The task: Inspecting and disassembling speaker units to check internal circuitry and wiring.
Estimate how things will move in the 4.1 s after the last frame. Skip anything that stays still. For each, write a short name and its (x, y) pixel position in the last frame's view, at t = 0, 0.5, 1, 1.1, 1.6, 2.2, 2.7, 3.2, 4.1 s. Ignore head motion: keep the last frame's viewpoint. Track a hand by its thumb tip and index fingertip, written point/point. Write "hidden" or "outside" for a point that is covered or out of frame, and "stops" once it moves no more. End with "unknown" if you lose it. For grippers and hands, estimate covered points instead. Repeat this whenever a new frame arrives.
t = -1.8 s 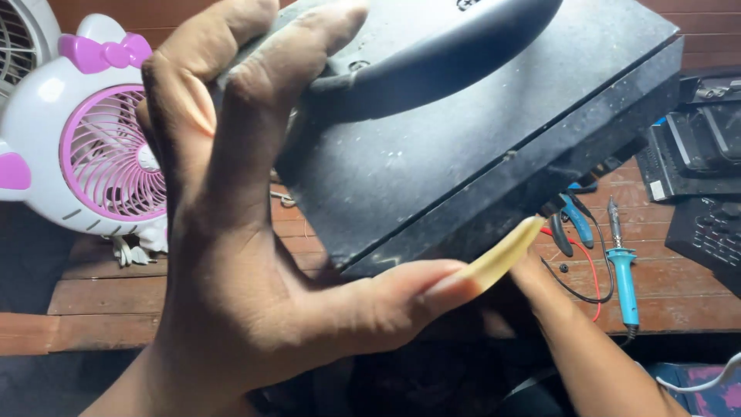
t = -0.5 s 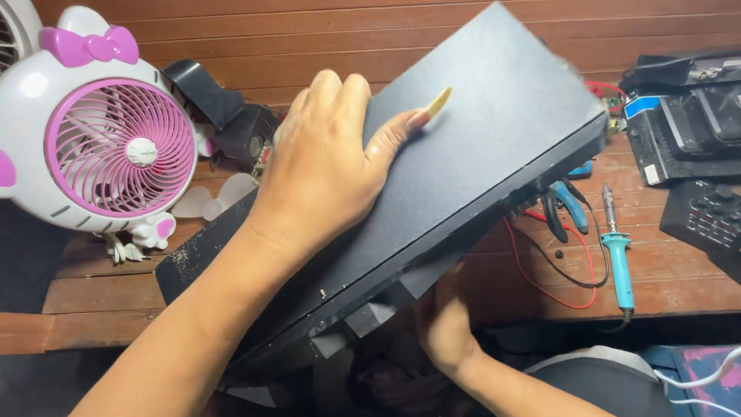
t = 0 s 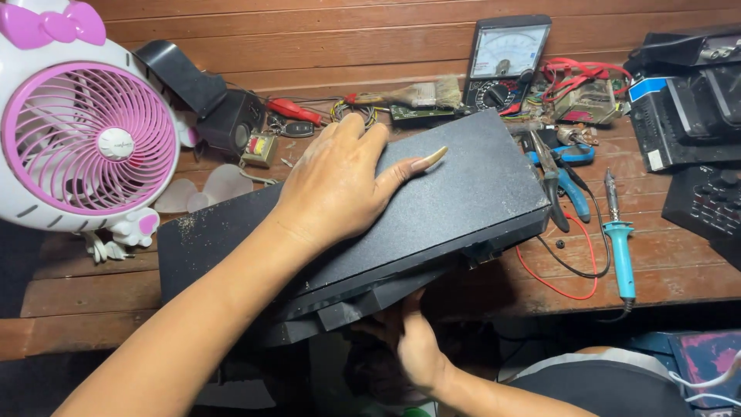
left hand: (420, 164)/(376, 156) (420, 161)/(379, 151) (483, 169)/(454, 124) (504, 175)/(494, 131) (533, 192)/(530, 160) (532, 188)/(526, 160) (533, 189)/(527, 159) (533, 189)/(531, 159) (555, 225)/(537, 189)
right hand: (422, 284)/(363, 271) (418, 276)/(365, 297) (559, 240)/(564, 228) (543, 228)/(551, 212) (537, 218)/(546, 218) (541, 222)/(549, 222) (552, 211)/(546, 227) (547, 209)/(549, 240) (548, 238)/(530, 213)

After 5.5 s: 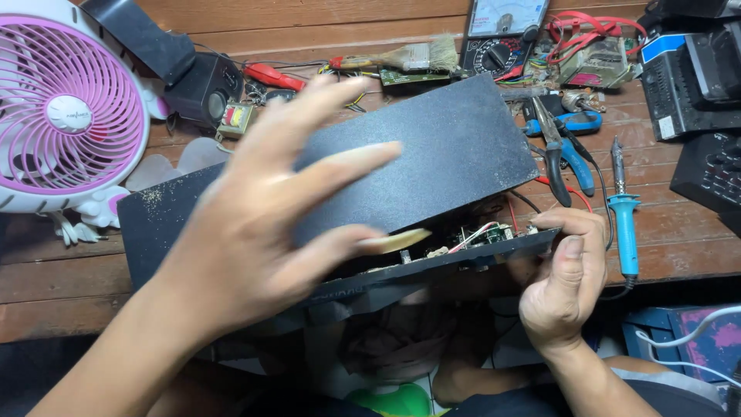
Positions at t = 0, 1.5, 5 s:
black speaker cabinet: (330, 191) (315, 204) (308, 192)
speaker front panel with circuit board: (359, 290) (345, 313) (370, 344)
left hand: (379, 236)/(390, 155) (171, 309)/(152, 328) (260, 372)/(263, 332)
right hand: (576, 242)/(539, 225) (545, 257)/(546, 277) (471, 168)/(462, 84)

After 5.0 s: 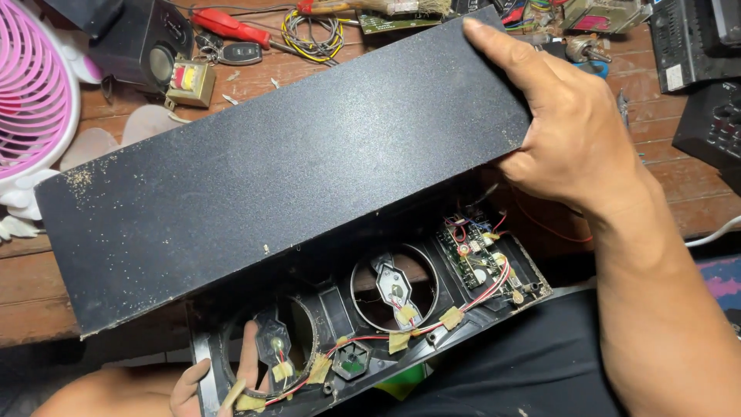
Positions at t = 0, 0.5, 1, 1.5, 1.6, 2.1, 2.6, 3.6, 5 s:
black speaker cabinet: (289, 174) (294, 137) (282, 109) (273, 102) (277, 102) (280, 89) stops
speaker front panel with circuit board: (365, 324) (352, 302) (327, 266) (326, 261) (326, 261) (330, 261) (328, 260) (335, 254) (325, 256)
left hand: (250, 363)/(250, 322) (214, 374)/(196, 346) (204, 336)/(174, 299) (184, 321)/(175, 305) (172, 330)/(167, 308) (174, 335)/(152, 329) (455, 308)/(431, 276) (459, 370)/(443, 382) (449, 273)/(462, 256)
right hand: (479, 136)/(473, 32) (495, 80)/(518, 2) (480, 34)/outside (488, 52)/outside (488, 63)/outside (526, 150)/(549, 115) (482, 206)/(490, 186) (516, 209)/(518, 159) (480, 131)/(469, 110)

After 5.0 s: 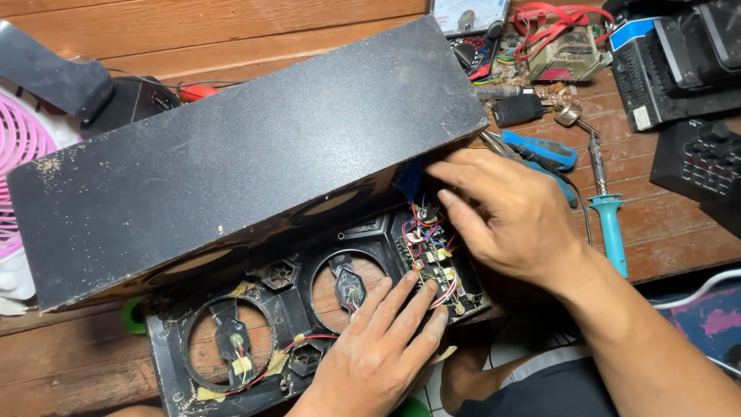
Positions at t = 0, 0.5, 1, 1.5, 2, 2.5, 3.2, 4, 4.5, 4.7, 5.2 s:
blue battery pack: (411, 177) (408, 187) (412, 211) (457, 223) (498, 189) (506, 186) (511, 186) (496, 186) stops
right hand: (448, 191)/(435, 172) (420, 197)/(446, 190) (439, 205)/(423, 198) (484, 221)/(480, 217) (514, 191)/(511, 172) (525, 184)/(523, 166) (530, 184)/(523, 163) (476, 246)/(481, 227) (456, 248)/(465, 225) (433, 253)/(450, 226) (441, 234)/(446, 232)

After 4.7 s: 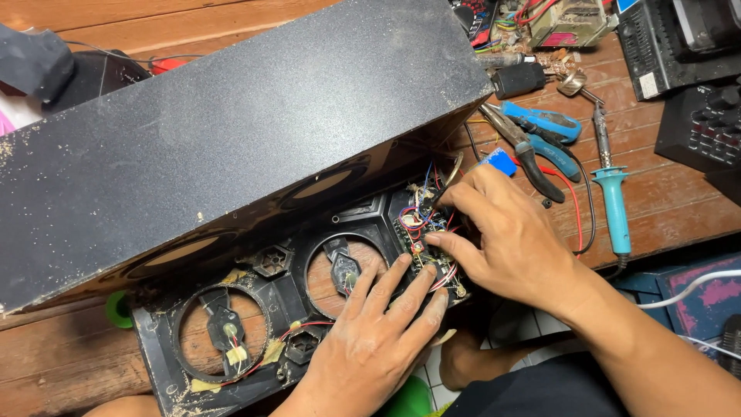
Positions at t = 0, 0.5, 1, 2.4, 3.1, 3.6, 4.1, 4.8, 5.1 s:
left hand: (426, 318)/(442, 296) (434, 319)/(439, 295) (443, 332)/(438, 290) (423, 282)/(408, 238) (420, 292)/(416, 247) (401, 272)/(383, 234) (408, 284)/(390, 237) (420, 299)/(381, 220) (412, 308)/(376, 222)
right hand: (430, 236)/(447, 207) (438, 215)/(443, 213) (464, 207)/(477, 209) (465, 213)/(470, 214) (422, 214)/(430, 193) (439, 206)/(464, 203) (437, 232)/(449, 209) (449, 243)/(464, 227) (466, 241)/(475, 235)

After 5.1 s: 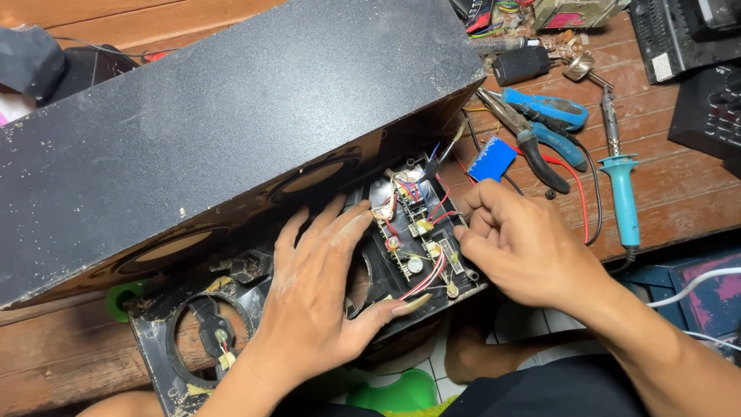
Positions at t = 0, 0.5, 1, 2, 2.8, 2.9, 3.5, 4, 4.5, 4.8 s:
speaker front panel with circuit board: (299, 301) (302, 302) (299, 292) (290, 310) (284, 310) (280, 304) (280, 298) (284, 296) (292, 285) (290, 284)
left hand: (405, 304)/(367, 215) (383, 342)/(343, 230) (352, 306)/(316, 228) outside/(57, 339) (142, 374)/(140, 320) (170, 358)/(149, 314) (272, 327)/(245, 285) (398, 284)/(367, 216) (412, 264)/(393, 194) (408, 259)/(394, 193)
right hand: (464, 234)/(474, 228) (452, 253)/(464, 246) (458, 214)/(463, 209) (467, 211)/(457, 205) (465, 214)/(468, 201) (465, 215)/(468, 204) (453, 223)/(460, 216) (466, 226)/(470, 209) (466, 243)/(454, 222) (460, 248)/(451, 230)

